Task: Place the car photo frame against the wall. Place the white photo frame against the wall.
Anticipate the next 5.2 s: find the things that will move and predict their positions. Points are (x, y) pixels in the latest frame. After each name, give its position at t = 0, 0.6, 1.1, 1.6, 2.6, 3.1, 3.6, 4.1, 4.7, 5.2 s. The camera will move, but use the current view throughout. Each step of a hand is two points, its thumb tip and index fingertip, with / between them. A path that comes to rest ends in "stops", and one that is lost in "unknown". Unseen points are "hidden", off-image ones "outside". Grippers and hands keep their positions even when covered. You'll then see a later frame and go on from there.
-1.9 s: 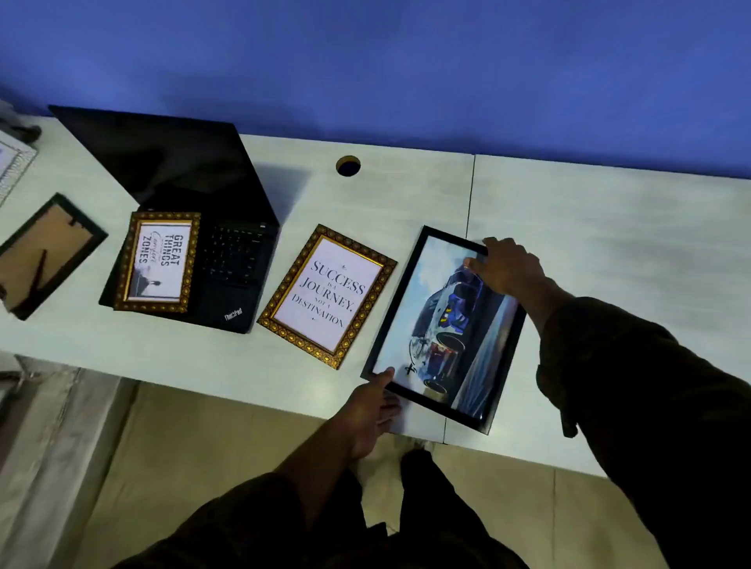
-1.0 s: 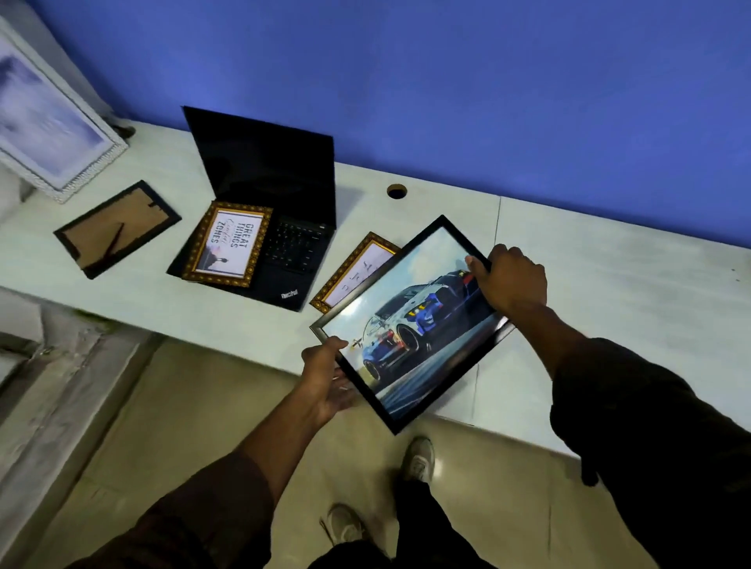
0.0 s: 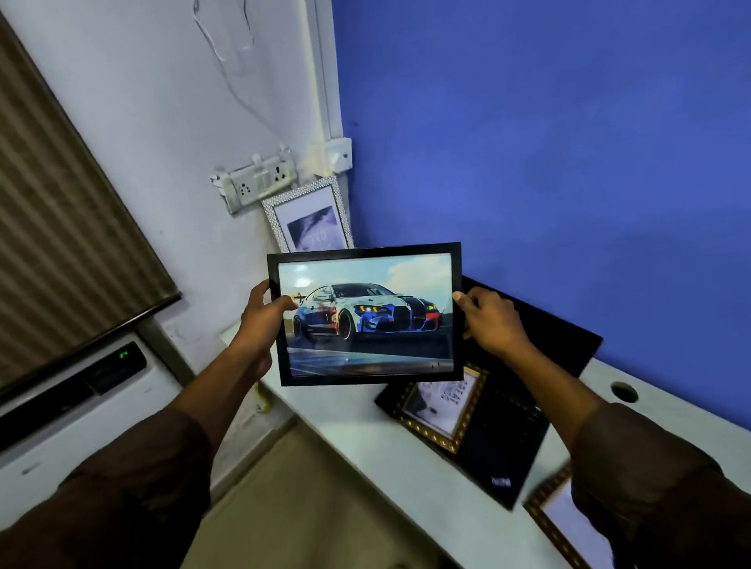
black-framed car photo: (366, 314) (354, 221) (426, 252) (440, 271) (442, 269) (459, 262) stops
white patterned "Small Steps" photo frame: (311, 223) (311, 223) (311, 223) (311, 223) (311, 223) (311, 223) (321, 263) (335, 261) (325, 256) (354, 259)
left hand: (293, 299)/(281, 275) (287, 207)/(284, 176) (356, 221)/(363, 206) (380, 229)/(385, 219) (386, 234)/(379, 232) (320, 273)/(308, 286) (292, 266)/(290, 266) (289, 233)/(291, 238) (309, 206)/(293, 211) (290, 194)/(293, 176)
right hand: (451, 287)/(461, 311) (419, 201)/(422, 221) (453, 242)/(463, 248) (455, 258)/(462, 266) (447, 246)/(456, 258) (361, 221)/(370, 226) (339, 220)/(344, 217) (356, 228)/(361, 227) (340, 184)/(347, 157) (326, 204)/(348, 191)

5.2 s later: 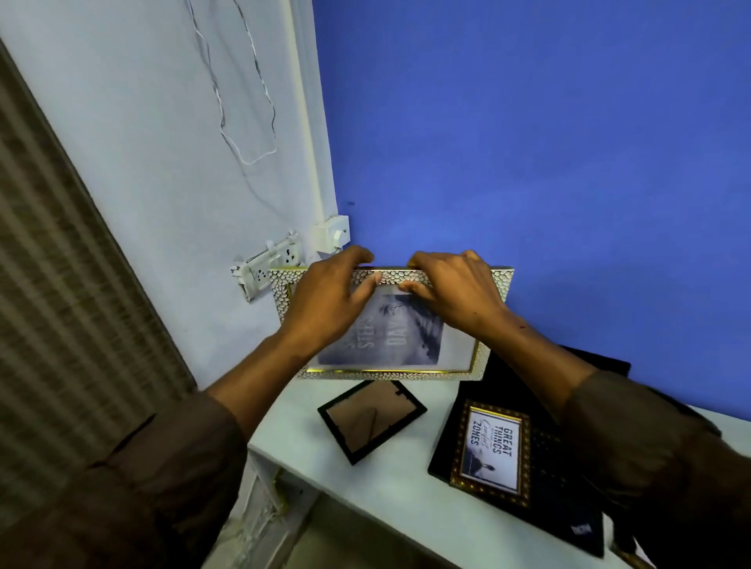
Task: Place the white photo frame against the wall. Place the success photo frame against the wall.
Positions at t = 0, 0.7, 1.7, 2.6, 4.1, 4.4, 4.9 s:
white patterned "Small Steps" photo frame: (390, 326) (522, 296) outside (744, 352) stops
gold "Success is a Journey" photo frame: hidden (679, 540) (679, 540) (679, 540) (678, 544) (679, 545) (654, 526)
left hand: (381, 278)/(374, 261) (449, 363)/(457, 370) (722, 345)/(700, 322) (706, 370)/(679, 345) (679, 513)/(639, 517) (676, 508)/(637, 515) (618, 499)/(609, 508)
right hand: (403, 282)/(416, 267) (646, 284)/(651, 300) outside outside outside outside (728, 527)/(717, 531)

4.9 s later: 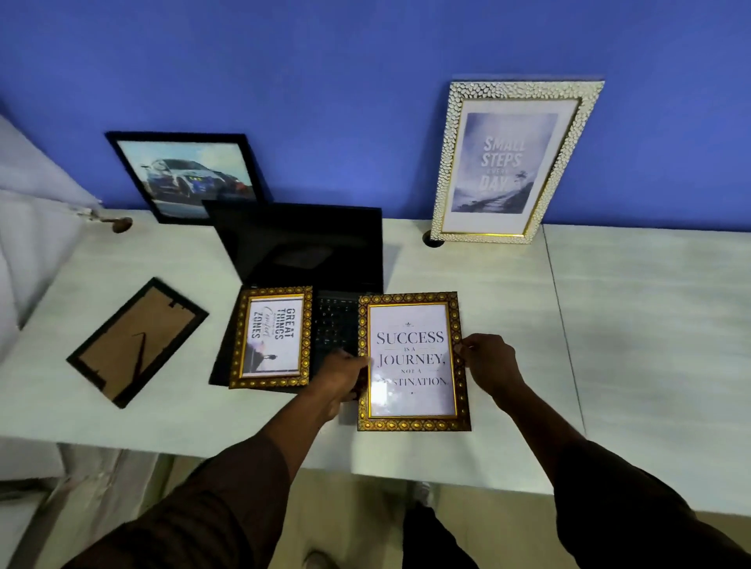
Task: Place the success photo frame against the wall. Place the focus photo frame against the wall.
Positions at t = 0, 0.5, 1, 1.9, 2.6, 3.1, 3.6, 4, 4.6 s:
gold "Success is a Journey" photo frame: (412, 361) (242, 363) (79, 305) (36, 288) (38, 284) (32, 276) stops
dark brown "Stay Focused" photo frame: (137, 341) (137, 341) (137, 341) (137, 341) (137, 341) (160, 341) (128, 331) (48, 297) (101, 342)
left hand: (371, 359)/(367, 367) (127, 411)/(122, 416) outside outside outside (63, 350)/(72, 368) (81, 359)/(81, 377) (47, 354)/(14, 328) (19, 390)/(41, 365)
right hand: (461, 347)/(453, 352) (247, 345)/(249, 350) (70, 270)/(75, 277) (22, 254)/(35, 256) (32, 256)/(44, 237) (148, 296)/(173, 279) (116, 291)/(132, 299) (3, 258)/(15, 267) (116, 293)/(133, 305)

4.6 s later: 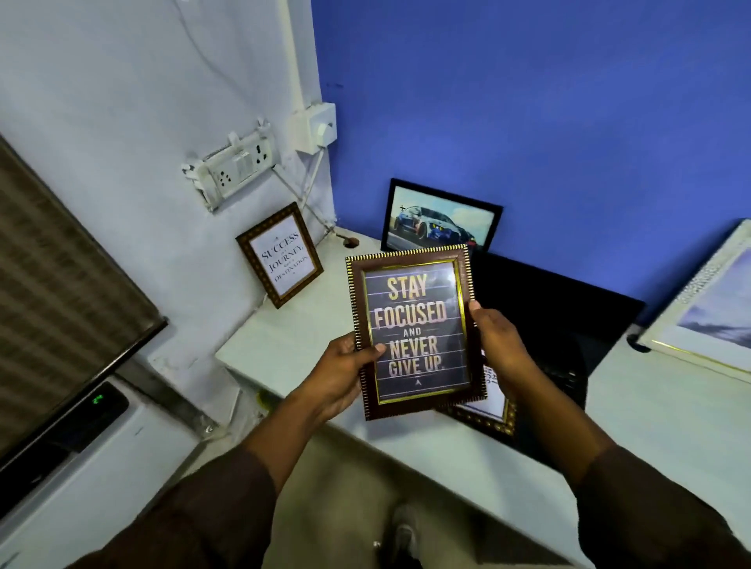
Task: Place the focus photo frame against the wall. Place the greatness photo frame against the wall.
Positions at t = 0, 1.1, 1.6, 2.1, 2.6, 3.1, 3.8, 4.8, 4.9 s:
dark brown "Stay Focused" photo frame: (415, 332) (740, 431) (747, 444) (750, 450) (750, 450) (750, 450) (750, 450) hidden hidden
gold "Great Things" photo frame: (488, 401) (488, 401) (488, 401) (488, 401) (488, 401) (488, 401) (481, 376) (410, 302) (405, 302)
left hand: (383, 348)/(390, 335) (703, 382)/(713, 408) (703, 394)/(731, 418) (677, 383)/(684, 404) (540, 394)/(542, 408) (444, 375)/(447, 387) (469, 373)/(479, 384) (371, 286)/(380, 289) (354, 278)/(376, 288)
right hand: (475, 302)/(461, 313) outside outside outside (726, 509)/(671, 502) (567, 406)/(547, 414) (505, 398)/(511, 393) (455, 269)/(440, 278) (447, 264)/(432, 273)

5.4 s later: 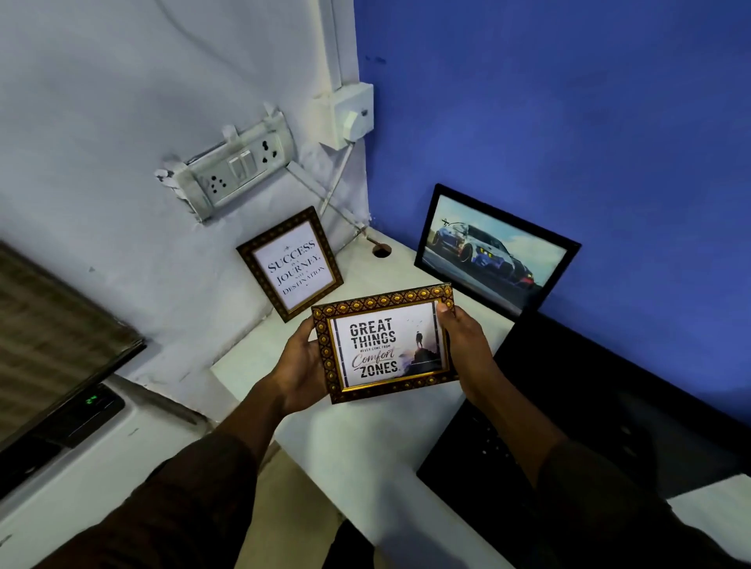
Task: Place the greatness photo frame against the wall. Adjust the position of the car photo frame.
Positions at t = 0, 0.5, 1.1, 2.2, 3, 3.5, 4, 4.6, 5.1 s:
black-framed car photo: (493, 251) (493, 251) (493, 251) (490, 256) (494, 257) (517, 200) (533, 218) (502, 222) (490, 255)
left hand: (324, 312)/(364, 333) (336, 302)/(362, 320) (328, 299)/(355, 320) (409, 205)/(412, 211) (439, 224)/(434, 211) (443, 174)/(433, 149) (432, 220)/(417, 171) (427, 208)/(421, 175) (433, 227)/(433, 209)
right hand: (439, 302)/(423, 314) (440, 287)/(415, 308) (437, 296)/(418, 309) (551, 241)/(559, 254) (549, 264)/(558, 262) (637, 215)/(632, 211) (735, 271)/(729, 259) (616, 237)/(612, 237) (559, 260)/(562, 267)

